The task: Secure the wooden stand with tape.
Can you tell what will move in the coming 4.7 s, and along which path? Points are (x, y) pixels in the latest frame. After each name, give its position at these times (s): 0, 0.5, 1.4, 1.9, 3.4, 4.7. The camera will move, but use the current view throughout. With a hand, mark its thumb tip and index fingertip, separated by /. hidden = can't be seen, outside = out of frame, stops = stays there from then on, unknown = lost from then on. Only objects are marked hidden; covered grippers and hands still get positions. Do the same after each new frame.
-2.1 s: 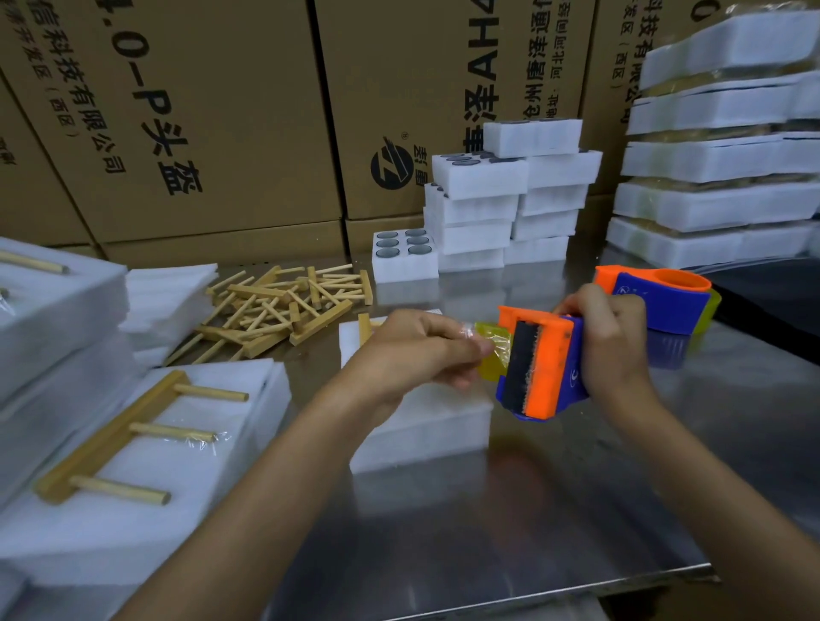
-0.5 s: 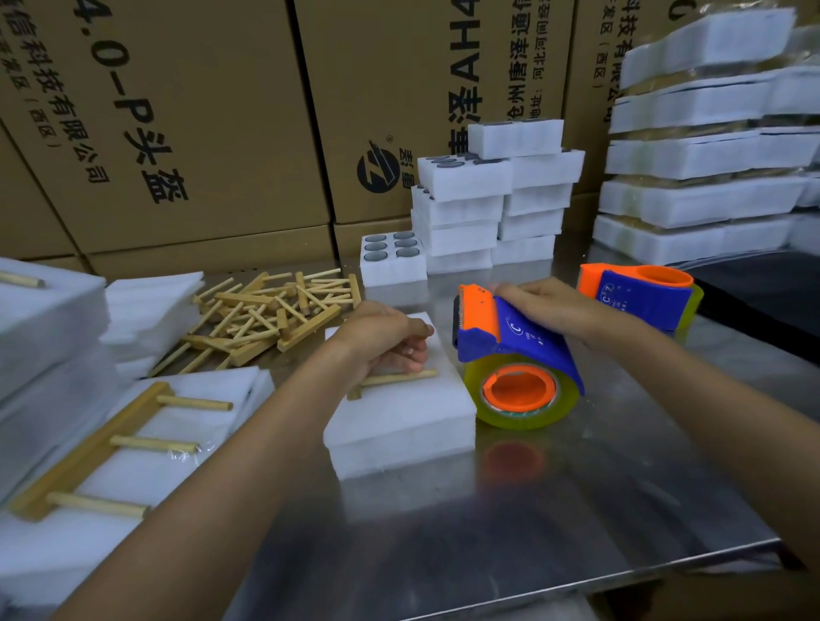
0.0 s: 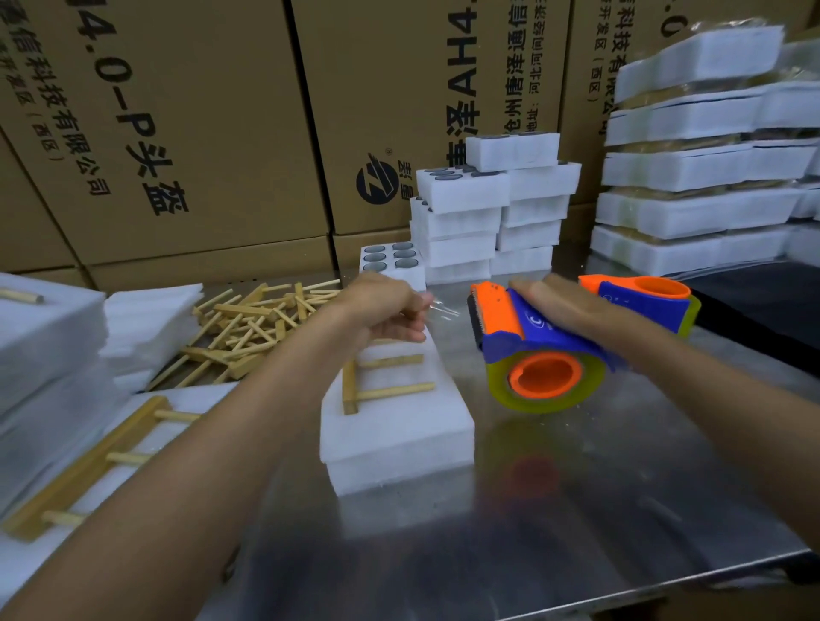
orange and blue tape dispenser: (529, 355) (544, 342) (522, 361) (522, 363) (566, 384) (597, 384)
left hand: (429, 305)/(427, 312) (271, 296)/(268, 312) (315, 409)/(309, 413) (363, 310)/(362, 296) (496, 375)/(495, 381) (428, 317)/(432, 274)

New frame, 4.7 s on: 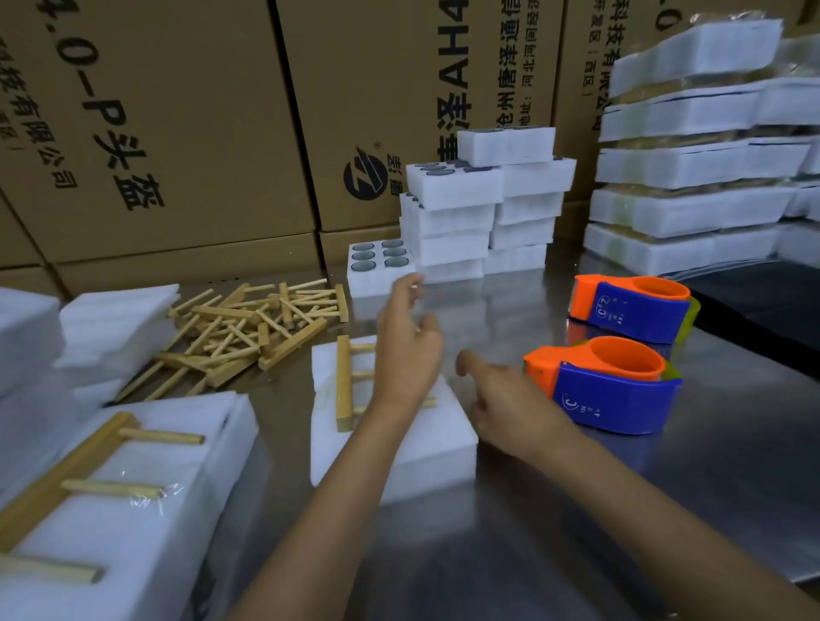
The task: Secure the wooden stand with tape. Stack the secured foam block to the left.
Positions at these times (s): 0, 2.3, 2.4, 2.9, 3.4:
white foam block with six holes: (379, 266) (379, 266) (379, 266) (383, 265) (353, 262)
left hand: (422, 322)/(426, 276) (345, 375)/(336, 356) (364, 345)/(350, 329) (374, 288)/(363, 265) (349, 287)/(340, 264)
right hand: (468, 402)/(461, 375) (395, 365)/(390, 366) (400, 364)/(400, 367) (394, 352)/(392, 356) (403, 351)/(397, 359)

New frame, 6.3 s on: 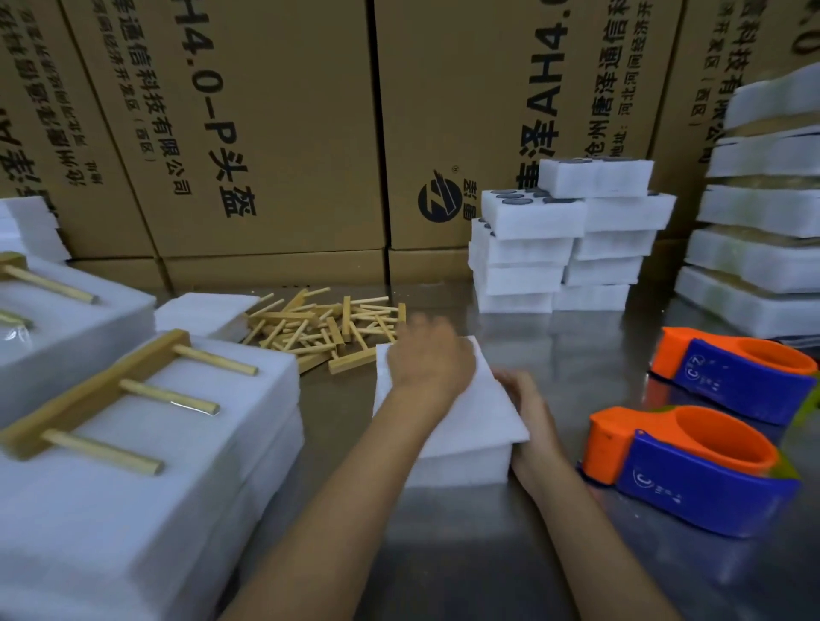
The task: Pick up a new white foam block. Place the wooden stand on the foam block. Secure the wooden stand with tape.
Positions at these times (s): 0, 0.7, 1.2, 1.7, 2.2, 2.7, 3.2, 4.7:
orange and blue tape dispenser: (689, 467) (689, 467) (689, 467) (689, 467) (689, 467) (689, 467) (646, 434) (664, 415)
wooden stand with three pegs: (355, 355) (355, 355) (375, 338) (428, 364) (423, 369) (423, 370) (417, 367) (417, 367)
left hand: (457, 333)/(437, 329) (342, 378)/(329, 354) (351, 353)/(352, 346) (380, 330)/(406, 319) (418, 341)/(411, 302) (417, 332)/(414, 307) (527, 391)/(546, 359) (321, 311)/(330, 297)
right hand: (493, 374)/(473, 379) (486, 398)/(478, 372) (488, 396)/(476, 370) (485, 395)/(477, 375) (485, 394)/(472, 378) (636, 409)/(630, 380) (665, 470)/(672, 427) (588, 324)/(593, 354)

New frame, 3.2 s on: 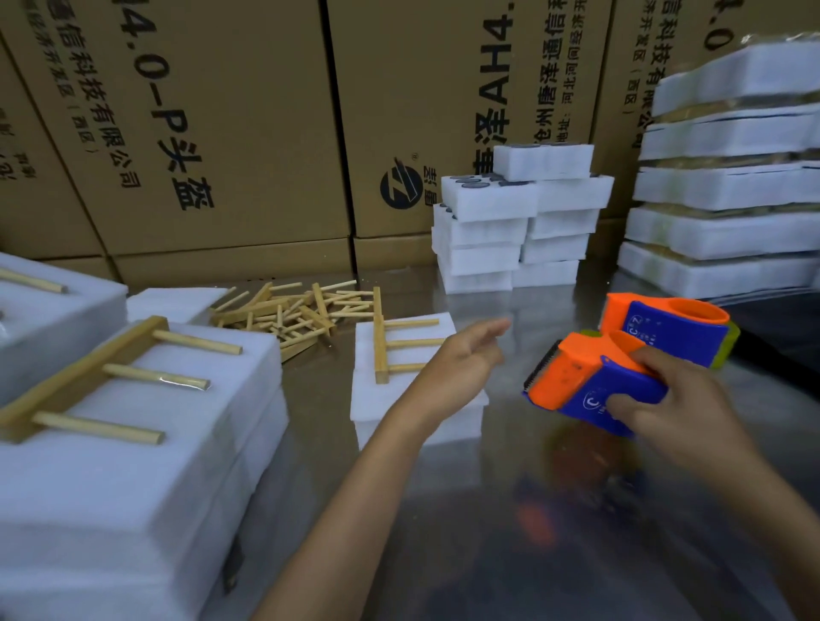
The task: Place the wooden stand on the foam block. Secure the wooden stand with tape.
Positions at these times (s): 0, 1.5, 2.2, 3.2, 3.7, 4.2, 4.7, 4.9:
orange and blue tape dispenser: (596, 382) (609, 362) (568, 348) (566, 355) (605, 355) (589, 378) (567, 378) (592, 364)
left hand: (494, 350)/(509, 322) (299, 291)/(307, 276) (344, 371)/(340, 374) (474, 304)/(479, 311) (490, 326)/(475, 356) (493, 351)/(491, 365) (497, 331)/(498, 349) (500, 329)/(506, 344)
right hand: (611, 406)/(615, 371) (543, 288)/(549, 316) (502, 299)/(543, 326) (508, 298)/(553, 326) (542, 295)/(571, 319) (516, 335)/(559, 326) (511, 331)/(553, 325) (554, 308)/(604, 331)

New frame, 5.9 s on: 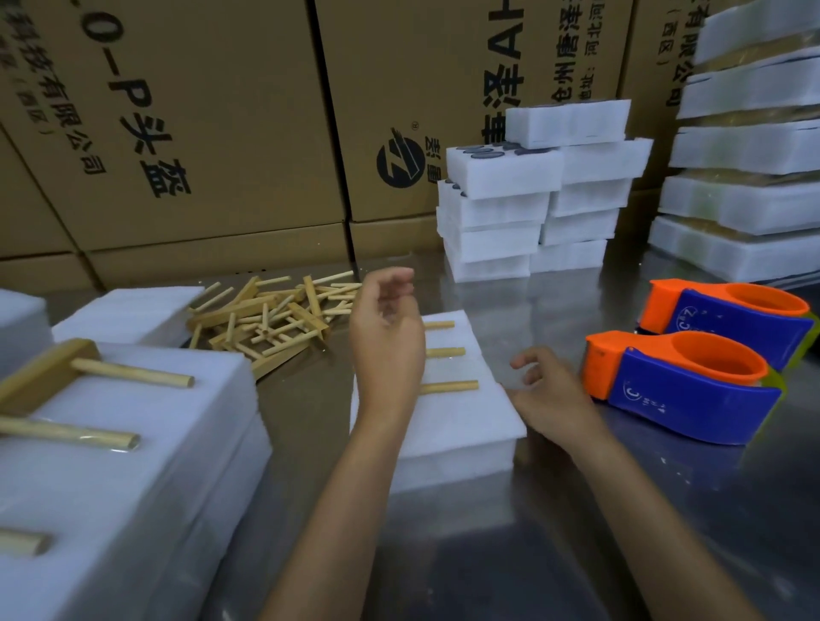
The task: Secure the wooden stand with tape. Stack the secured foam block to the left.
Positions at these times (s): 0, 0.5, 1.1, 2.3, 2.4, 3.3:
white foam block with six holes: (448, 438) (434, 404) (423, 234) (388, 268) stops
thin white foam sheet: (439, 387) (431, 363) (414, 211) (388, 250) stops
wooden stand with three pegs: (433, 353) (402, 334) (383, 212) (380, 241) stops
white foam block with six holes: (566, 123) (566, 123) (566, 123) (566, 123) (566, 123) (548, 123)
left hand: (405, 294)/(415, 270) (388, 333)/(387, 332) (414, 328)/(405, 306) (387, 315)/(363, 312) stops
right hand: (490, 392)/(507, 373) (489, 342)/(479, 363) (419, 202)/(453, 187) (488, 196)/(477, 154) (489, 192)/(477, 153) (552, 147)/(547, 106)

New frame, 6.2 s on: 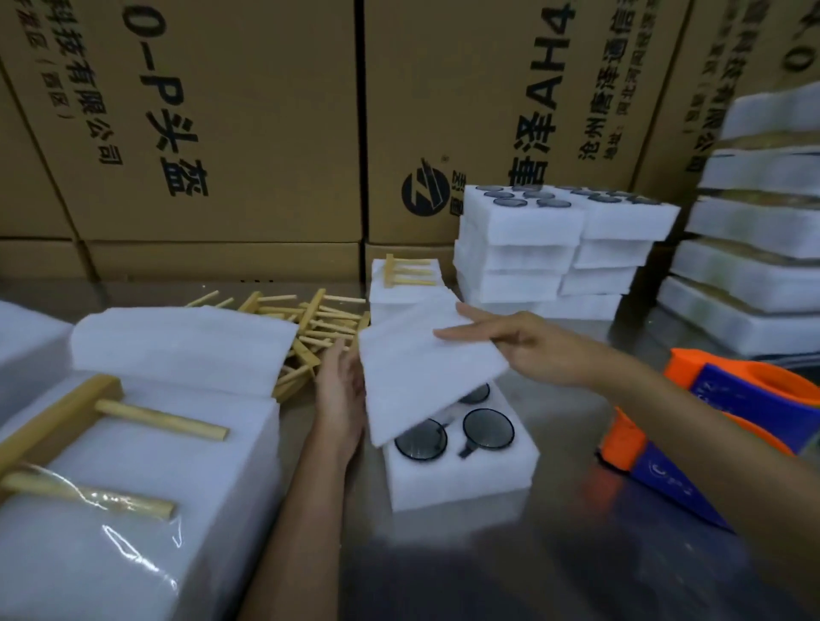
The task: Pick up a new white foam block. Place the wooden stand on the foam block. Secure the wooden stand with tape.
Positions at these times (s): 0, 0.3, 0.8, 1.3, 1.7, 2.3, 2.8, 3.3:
orange and blue tape dispenser: (673, 461) (673, 461) (673, 461) (673, 461) (673, 461) (673, 461) (679, 458) (651, 435)
thin white foam sheet: (425, 362) (453, 394) (455, 395) (456, 396) (450, 410) (448, 402) stops
wooden stand with three pegs: hidden hidden hidden (336, 291) (439, 345) (432, 383) (432, 372) (427, 384)
left hand: (356, 342)/(384, 341) (411, 377)/(399, 338) unknown
right hand: (483, 350)/(438, 334) (537, 388)/(483, 389) (307, 381)/(303, 366) (360, 264)/(363, 267) (463, 336)/(455, 346) (432, 388)/(438, 444) (678, 392)/(684, 401) (747, 409)/(729, 469)

